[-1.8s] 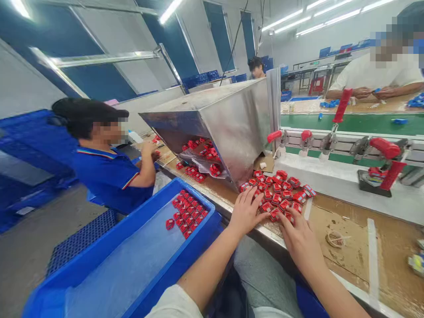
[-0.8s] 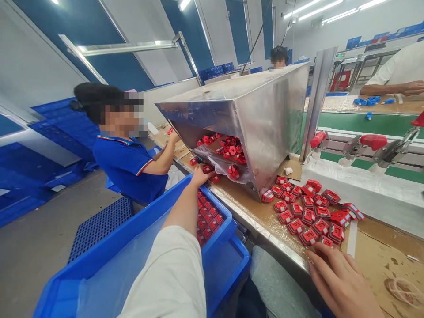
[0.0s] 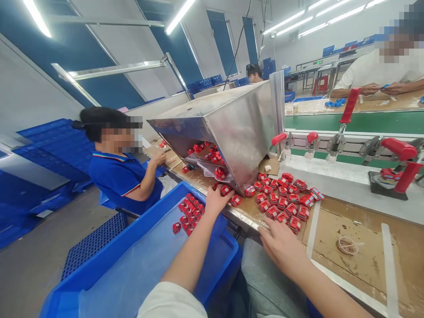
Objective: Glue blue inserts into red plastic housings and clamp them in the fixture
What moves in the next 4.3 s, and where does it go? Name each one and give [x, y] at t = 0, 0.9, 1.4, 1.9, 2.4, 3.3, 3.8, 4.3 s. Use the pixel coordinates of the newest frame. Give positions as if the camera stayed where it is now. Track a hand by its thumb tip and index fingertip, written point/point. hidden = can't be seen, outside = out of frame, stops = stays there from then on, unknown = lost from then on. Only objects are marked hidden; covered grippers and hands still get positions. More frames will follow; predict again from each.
bunch of red plastic housings: [227, 193] [258, 208] [265, 206] [262, 207] [256, 207] hidden hidden hidden
red plastic housing: [316, 193] [316, 193] [316, 193] [316, 193] [316, 193] [331, 199] [341, 203] [347, 202]
thin glue stick: [353, 245] [353, 245] [353, 245] [353, 245] hidden hidden hidden [346, 239]
left hand: [232, 191]/[225, 186] [264, 215]/[259, 202] [265, 209]/[266, 202] [262, 214]/[261, 203] [264, 208]/[265, 199] [332, 196]/[328, 191] [360, 209]/[356, 204] [369, 210]/[360, 200]
right hand: [265, 236]/[259, 227] [269, 232]/[267, 224] [265, 226]/[266, 217] [273, 217]/[275, 214] [339, 226]/[337, 220] [350, 234]/[370, 250] [348, 237]/[365, 252] [351, 238]/[368, 255]

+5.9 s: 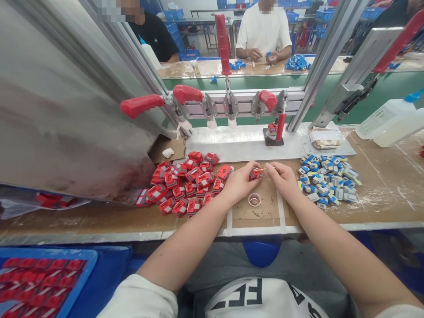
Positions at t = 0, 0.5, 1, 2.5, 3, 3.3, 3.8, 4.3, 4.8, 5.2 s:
red plastic housing: [255, 173] [254, 172] [254, 172] [256, 172] [253, 169] [264, 152] [267, 157] [270, 158] [271, 170] [282, 166]
thin glue stick: [262, 170] [265, 173] [255, 196] [263, 174] [253, 201] [256, 197] stops
blue and white insert: hidden hidden hidden hidden hidden hidden [304, 147] [288, 153] [279, 168] [288, 160]
left hand: [259, 180]/[261, 170] [259, 179]/[260, 170] [256, 178]/[262, 169] [255, 179]/[264, 169] [257, 175]/[259, 164] [273, 162]/[266, 155] [277, 166]/[273, 153] [278, 171]/[275, 148] [270, 161]/[279, 171] [285, 154]/[284, 165]
right hand: [267, 165]/[276, 178] [270, 170]/[282, 182] [257, 195]/[273, 199] [267, 168]/[278, 180] [254, 198]/[271, 202] [298, 156]/[301, 160] [301, 147]/[299, 146] [290, 156]/[287, 149] [293, 178]/[276, 173] [291, 176]/[289, 154]

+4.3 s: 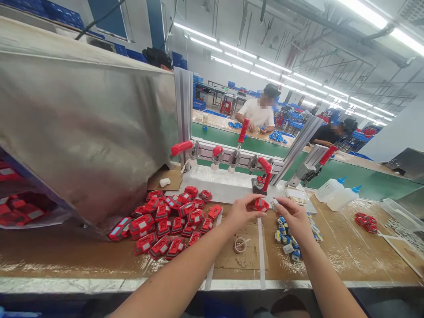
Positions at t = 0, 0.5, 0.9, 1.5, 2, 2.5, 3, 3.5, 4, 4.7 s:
red plastic housing: [260, 205] [263, 215] [270, 213] [298, 193] [297, 187] [298, 185] [299, 186] [301, 189] stops
blue and white insert: [274, 203] [270, 214] [275, 209] hidden hidden hidden hidden hidden hidden hidden
red press lever: [328, 155] [328, 155] [328, 155] [328, 155] [330, 153] [338, 189] [321, 189] [314, 190] [313, 189] [310, 186]
left hand: [267, 217]/[265, 198] [264, 207]/[268, 217] [274, 203]/[270, 212] [305, 202]/[302, 193] [302, 193]/[297, 186] [302, 192]/[297, 187] [303, 193]/[299, 187] [274, 190]/[269, 190] [281, 194]/[274, 195] [282, 198]/[277, 198]
right hand: [276, 205]/[273, 200] [278, 224]/[267, 217] [276, 223]/[276, 204] [304, 194]/[301, 196] [328, 152]/[324, 150] [330, 183]/[325, 185] [319, 190]/[314, 185] [311, 192]/[307, 195] [307, 191]/[307, 193] [305, 181]/[301, 188]

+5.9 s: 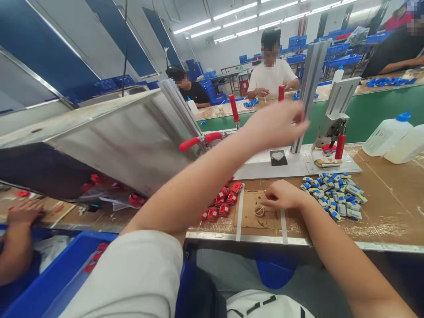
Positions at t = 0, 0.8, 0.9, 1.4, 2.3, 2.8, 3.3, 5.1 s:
thin glue stick: hidden [257, 208] [260, 207] [264, 177] [263, 191] [259, 206] [264, 180] [259, 205]
left hand: [289, 138]/[281, 143] [263, 171]/[265, 171] [260, 170]/[264, 174] [261, 174]/[260, 183] [261, 174]/[262, 181] [260, 174]/[262, 181] [261, 175]/[262, 182] [256, 168]/[260, 170]
right hand: [262, 201]/[277, 203] [259, 208]/[269, 210] [261, 204]/[271, 205] [266, 171]/[276, 182] [264, 185]/[274, 191] [260, 200]/[271, 201] [266, 175]/[275, 183] [300, 177]/[308, 177]

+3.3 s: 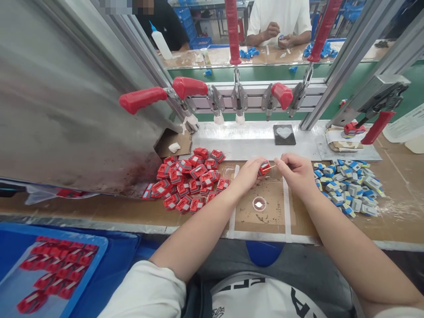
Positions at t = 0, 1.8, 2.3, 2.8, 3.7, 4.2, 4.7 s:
thin glue stick: [270, 167] [260, 198] stops
red plastic housing: [264, 168] [264, 157] hidden hidden [272, 160] [280, 153] [288, 147]
blue and white insert: hidden hidden [295, 146] [293, 159] [282, 160] hidden hidden
left hand: [265, 159]/[265, 169] [261, 150]/[264, 152] unknown
right hand: [276, 161]/[287, 173] [313, 164]/[322, 165] [289, 143]/[286, 144] [289, 149]/[281, 155] [284, 162]/[280, 159] unknown

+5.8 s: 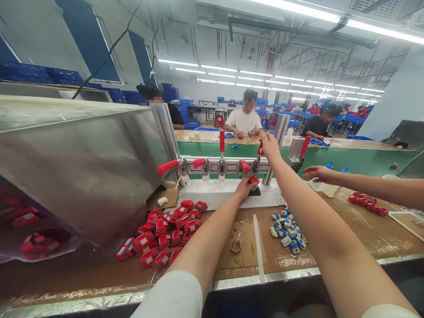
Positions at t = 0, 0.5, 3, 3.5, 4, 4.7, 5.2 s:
red toggle clamp handle: [261, 146] [260, 167] [256, 181] stops
red plastic housing: hidden hidden [209, 229] [209, 229] [204, 235] [233, 205] [232, 209]
right hand: [259, 131]/[258, 136] [263, 171]/[259, 170] [230, 221]/[237, 222] [228, 237]/[238, 234] [232, 241]/[245, 239] [236, 243]/[246, 242] [236, 243]/[246, 242]

